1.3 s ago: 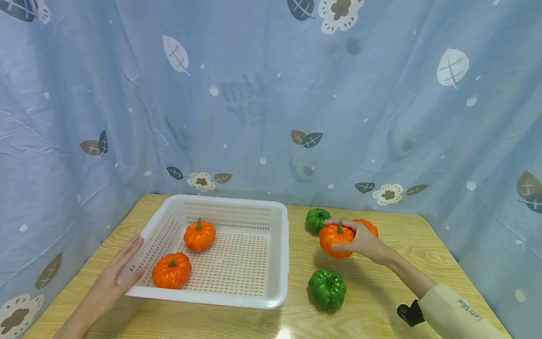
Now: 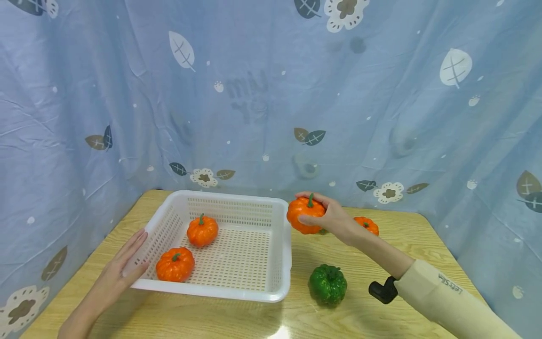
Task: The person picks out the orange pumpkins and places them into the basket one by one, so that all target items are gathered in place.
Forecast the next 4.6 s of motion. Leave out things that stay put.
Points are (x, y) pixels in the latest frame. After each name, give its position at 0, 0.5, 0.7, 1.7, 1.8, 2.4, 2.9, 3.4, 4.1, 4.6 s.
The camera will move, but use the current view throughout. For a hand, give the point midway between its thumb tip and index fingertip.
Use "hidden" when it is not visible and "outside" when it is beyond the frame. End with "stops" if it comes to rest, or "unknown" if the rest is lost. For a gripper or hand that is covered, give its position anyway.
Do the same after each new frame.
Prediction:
small orange pumpkin: (306, 215) (279, 207) (271, 205) (249, 216) (250, 216) (254, 219) (256, 221) (253, 225) (252, 235) (252, 237)
right hand: (298, 207) (271, 200) (262, 198) (241, 212) (241, 212) (249, 218) (250, 223) (249, 227) (248, 240) (248, 241)

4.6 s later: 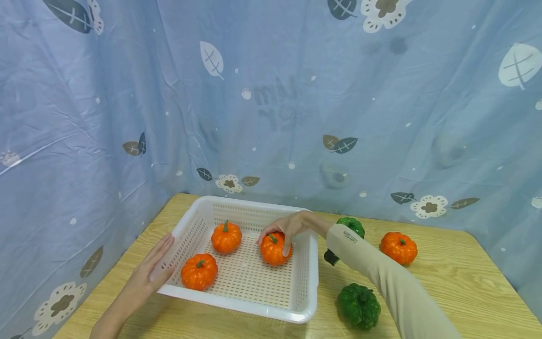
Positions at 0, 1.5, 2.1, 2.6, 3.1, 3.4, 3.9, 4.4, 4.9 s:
right hand: (272, 251) (276, 241) (289, 216) (333, 211) (385, 243) (411, 256) (434, 246) (430, 244) (411, 244)

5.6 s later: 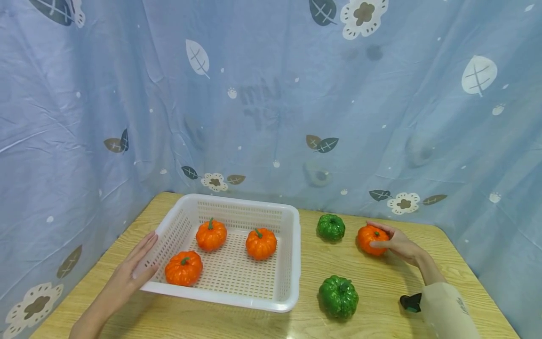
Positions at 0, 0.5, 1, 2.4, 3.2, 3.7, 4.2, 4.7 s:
small orange pumpkin: (373, 240) (378, 230) (374, 231) (323, 254) (278, 249) (260, 251) (252, 256) (251, 252)
right hand: (371, 234) (373, 224) (364, 223) (315, 240) (268, 242) (253, 245) (248, 251) (248, 251)

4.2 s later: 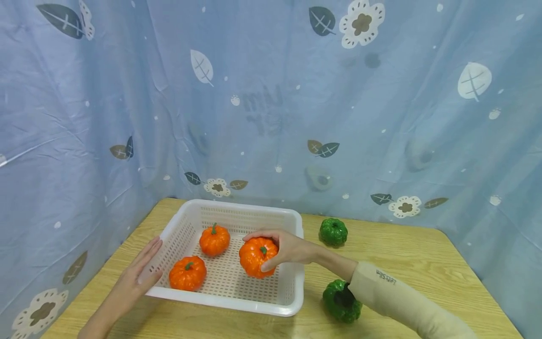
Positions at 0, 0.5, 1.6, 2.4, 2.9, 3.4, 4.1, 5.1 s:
small orange pumpkin: (259, 257) (258, 255) (258, 261) (258, 276) (261, 284) stops
right hand: (252, 255) (252, 256) (251, 262) (252, 279) (255, 287) (253, 289) stops

